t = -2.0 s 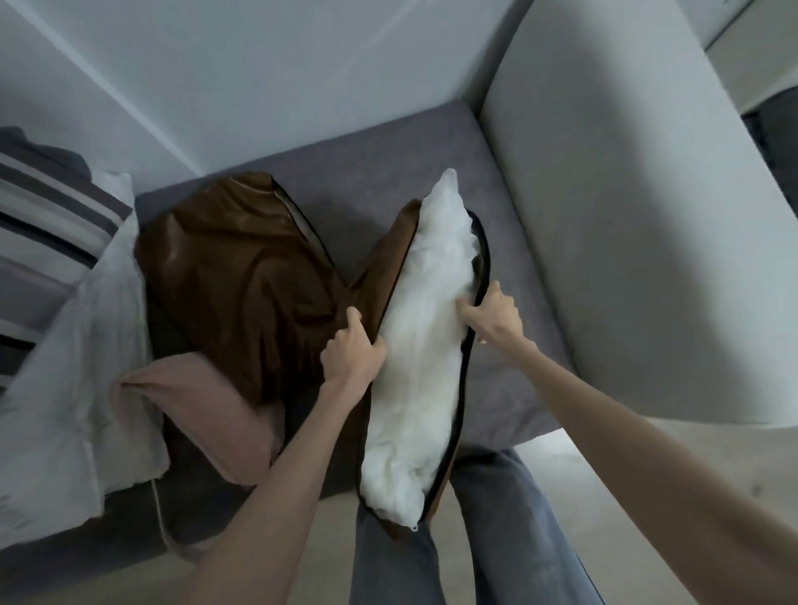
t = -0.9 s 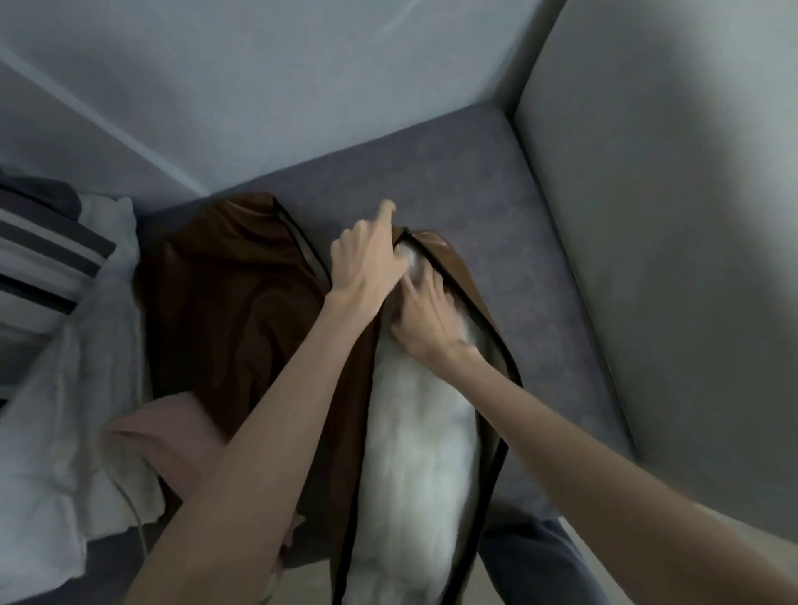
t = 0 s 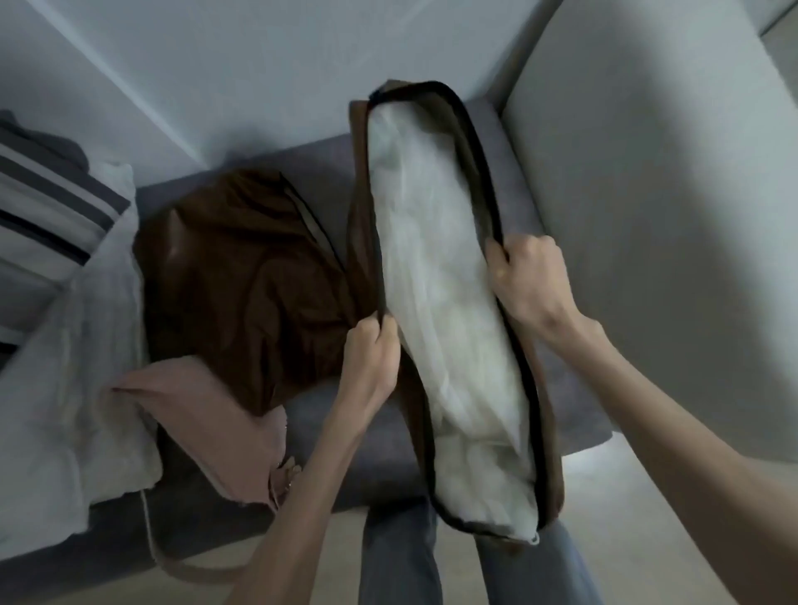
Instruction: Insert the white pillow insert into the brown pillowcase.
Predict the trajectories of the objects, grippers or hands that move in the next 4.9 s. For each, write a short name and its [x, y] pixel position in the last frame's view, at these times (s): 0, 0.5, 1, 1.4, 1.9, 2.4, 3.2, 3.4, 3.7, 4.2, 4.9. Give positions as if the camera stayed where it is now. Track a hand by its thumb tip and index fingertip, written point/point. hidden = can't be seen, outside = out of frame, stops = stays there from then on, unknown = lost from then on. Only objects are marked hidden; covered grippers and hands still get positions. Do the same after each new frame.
brown leather pillowcase: [418, 374] [437, 316] [442, 323] [433, 315] [425, 304] [423, 297] [430, 315] [420, 302] [418, 302] [405, 281] [396, 315]
white pillow insert: [449, 318] [455, 437] [440, 417] hidden hidden hidden hidden hidden [402, 395] [420, 389] [408, 423]
left hand: [384, 308]/[397, 339] [393, 403]/[395, 402] [355, 274]/[341, 243] [402, 319]/[399, 299] [365, 236]/[368, 250] [349, 213]/[358, 226] [359, 321]/[354, 302] [335, 394]/[328, 389] [361, 373]/[355, 344] [405, 336]/[395, 319] [281, 347]/[284, 347]
right hand: [495, 235]/[508, 269] [426, 388]/[431, 396] [415, 276]/[411, 249] [421, 268]/[424, 256] [384, 216]/[395, 217] [371, 197]/[372, 205] [387, 277]/[387, 256] [376, 386]/[369, 347] [395, 349]/[385, 335] [402, 312]/[387, 305] [442, 394]/[421, 366]

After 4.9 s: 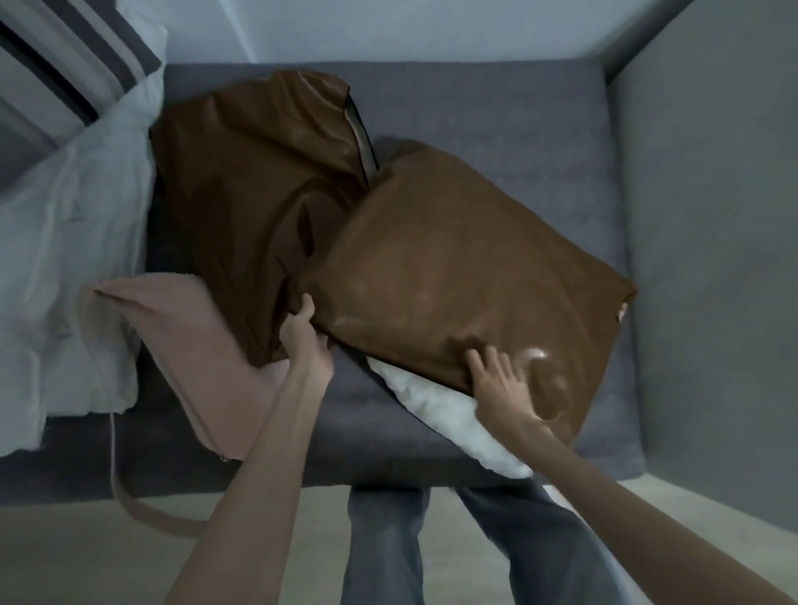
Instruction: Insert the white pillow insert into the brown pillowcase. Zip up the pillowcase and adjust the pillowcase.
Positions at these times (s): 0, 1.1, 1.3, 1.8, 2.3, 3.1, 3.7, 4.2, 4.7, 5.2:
brown leather pillowcase: [461, 287] [604, 266] [671, 184] [746, 120] [603, 281] [500, 350] [500, 340] [512, 240] [495, 245] [582, 194]
white pillow insert: [449, 418] [577, 350] [665, 268] [720, 209] [640, 391] [552, 434] [508, 455] [628, 351] [605, 360] [571, 274]
left hand: [315, 292]/[316, 293] [384, 215]/[395, 219] [370, 143]/[378, 160] [390, 83]/[396, 102] [382, 344]/[378, 376] [431, 286]/[420, 262] [400, 220]/[387, 236] [445, 243]/[439, 213] [385, 351]/[353, 298] [329, 208]/[336, 188]
right hand: [494, 393]/[474, 354] outside outside outside outside [540, 288]/[544, 266] [610, 266]/[617, 282] [594, 264]/[602, 237] [619, 356]/[634, 318] outside

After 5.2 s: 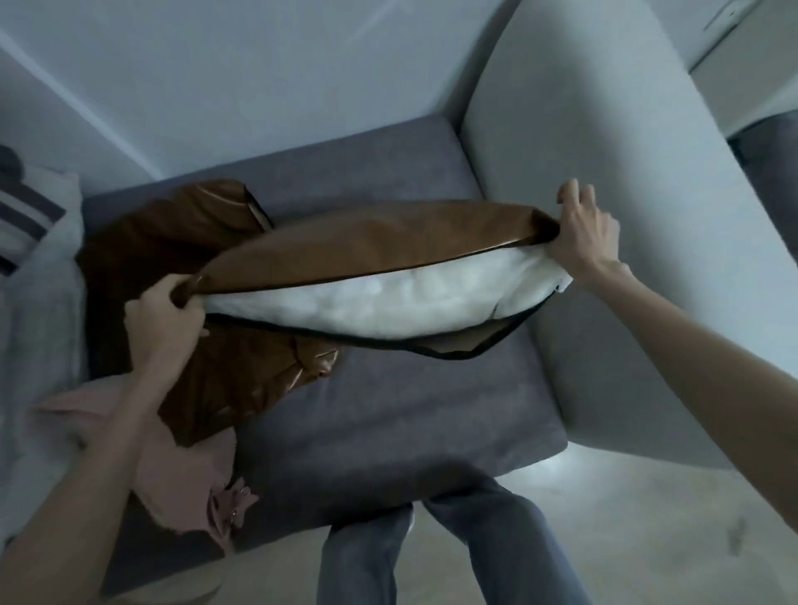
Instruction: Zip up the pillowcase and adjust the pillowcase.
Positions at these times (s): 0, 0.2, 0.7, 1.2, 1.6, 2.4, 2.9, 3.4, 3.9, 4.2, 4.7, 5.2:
brown leather pillowcase: [380, 243] [367, 262] [379, 424] [386, 512] [357, 476] [376, 481] [449, 459] [401, 468] [398, 471] [367, 498] [381, 505] [390, 499]
white pillow insert: [393, 302] [390, 315] [397, 355] [415, 447] [386, 412] [398, 406] [414, 379] [437, 383] [384, 386] [385, 416] [397, 422] [402, 419]
left hand: [191, 300]/[198, 283] [145, 331]/[164, 299] [71, 399]/[118, 359] [168, 472]/[175, 455] [520, 425]/[562, 374] [591, 385]/[596, 364] [457, 380]/[464, 371] [275, 437]/[258, 395] [204, 387]/[214, 372] [207, 408]/[213, 398] [192, 423]/[197, 410] [196, 416]/[208, 401]
right hand: [567, 239]/[565, 205] [590, 234]/[583, 225] [669, 280]/[647, 265] [620, 386]/[617, 396] [621, 374]/[609, 379] [632, 385]/[613, 371] [623, 379]/[617, 354] [306, 403]/[284, 380] [277, 474]/[281, 469] [217, 424]/[218, 425] [198, 426]/[204, 428] [198, 424]/[203, 424]

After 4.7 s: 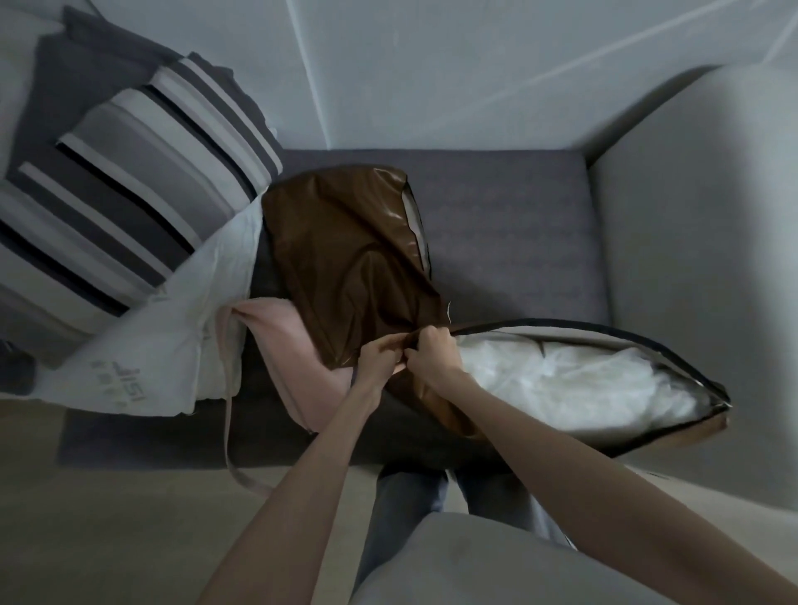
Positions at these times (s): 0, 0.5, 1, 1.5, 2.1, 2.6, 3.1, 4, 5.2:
brown leather pillowcase: [549, 437] [552, 435] [556, 442] [533, 436] [509, 424] [521, 391] [522, 384] [534, 409] [535, 391]
white pillow insert: [574, 384] [574, 383] [581, 387] [583, 382] [586, 382] [595, 367] [616, 356] [610, 377] [632, 376]
left hand: [404, 347]/[415, 338] [408, 342]/[410, 334] [412, 348]/[415, 338] [417, 353]/[413, 337] [408, 351]/[410, 345] [390, 334]/[393, 329] [403, 328]/[407, 310] [464, 361]/[465, 359] [450, 364]/[460, 361]
right hand: [413, 349]/[414, 352] [418, 347]/[416, 349] [414, 348]/[415, 345] [429, 345]/[429, 349] [416, 354]/[414, 363] [457, 347]/[465, 349] [507, 351]/[512, 356] [494, 374]/[497, 385] [531, 387]/[523, 383]

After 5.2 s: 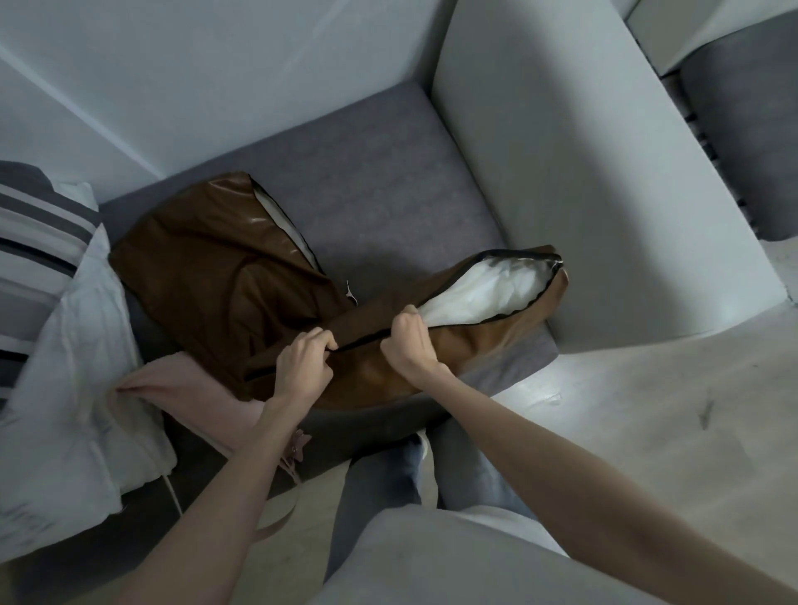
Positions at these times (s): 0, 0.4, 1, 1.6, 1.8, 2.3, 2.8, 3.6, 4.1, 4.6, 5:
brown leather pillowcase: [411, 343] [405, 359] [405, 367] [396, 361] [402, 360] [403, 349] [408, 349] [401, 356] [391, 351] [382, 349] [392, 356]
white pillow insert: [489, 291] [478, 314] [459, 326] [480, 315] [475, 318] [478, 300] [487, 301] [478, 317] [453, 306] [440, 300] [448, 304]
left hand: [324, 354]/[333, 346] [353, 335]/[359, 332] [382, 322]/[377, 329] [408, 310]/[395, 310] [397, 331]/[396, 316] [391, 350]/[379, 332] [375, 353]/[373, 337] [372, 354]/[374, 363] [321, 350]/[320, 371] [313, 351]/[311, 370] [259, 357]/[274, 380]
right hand: [402, 343]/[395, 342] [378, 365]/[378, 357] [351, 378]/[354, 363] [402, 359]/[398, 369] [379, 362]/[378, 372] [420, 335]/[405, 324] [397, 330]/[398, 325] [397, 344]/[400, 345] [389, 334]/[380, 329] [382, 321]/[377, 327] [318, 368]/[313, 362]

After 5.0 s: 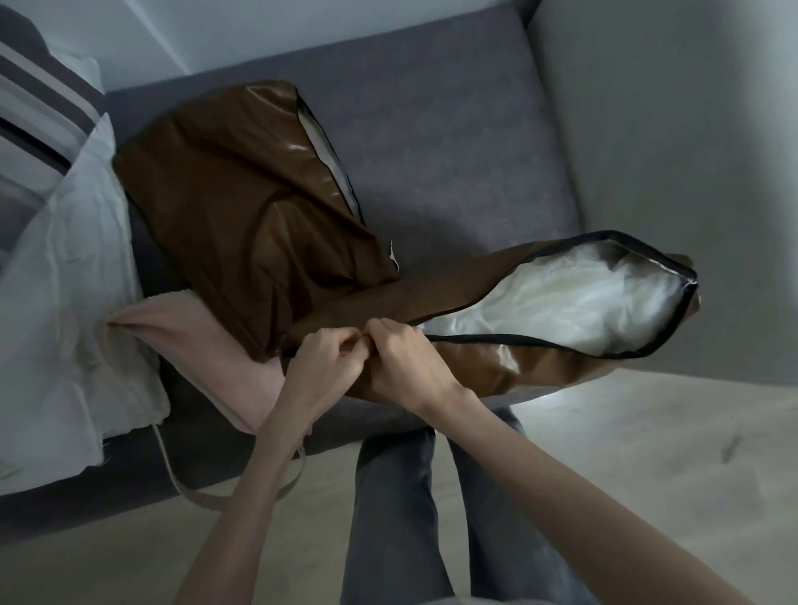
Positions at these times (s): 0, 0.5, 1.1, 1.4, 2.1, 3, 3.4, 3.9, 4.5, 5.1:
brown leather pillowcase: [474, 355] [484, 344] [501, 325] [498, 325] [492, 318] [489, 318] [490, 344] [485, 338] stops
white pillow insert: [567, 303] [582, 299] [643, 286] [618, 286] [619, 282] [615, 284] [606, 293] [610, 286] [602, 269] [596, 284]
left hand: [300, 326]/[313, 357] [355, 341]/[358, 342] [357, 339]/[361, 332] [380, 329]/[389, 320] [496, 312]/[491, 298] [471, 320]/[467, 333] [437, 336]/[450, 343] unknown
right hand: [376, 355]/[371, 345] [435, 331]/[419, 317] [566, 323]/[555, 309] [496, 326]/[486, 313] [552, 306]/[518, 278] [516, 333]/[493, 312] [514, 333]/[508, 315] [519, 311]/[511, 322] [566, 298]/[547, 276] [440, 330]/[434, 324]

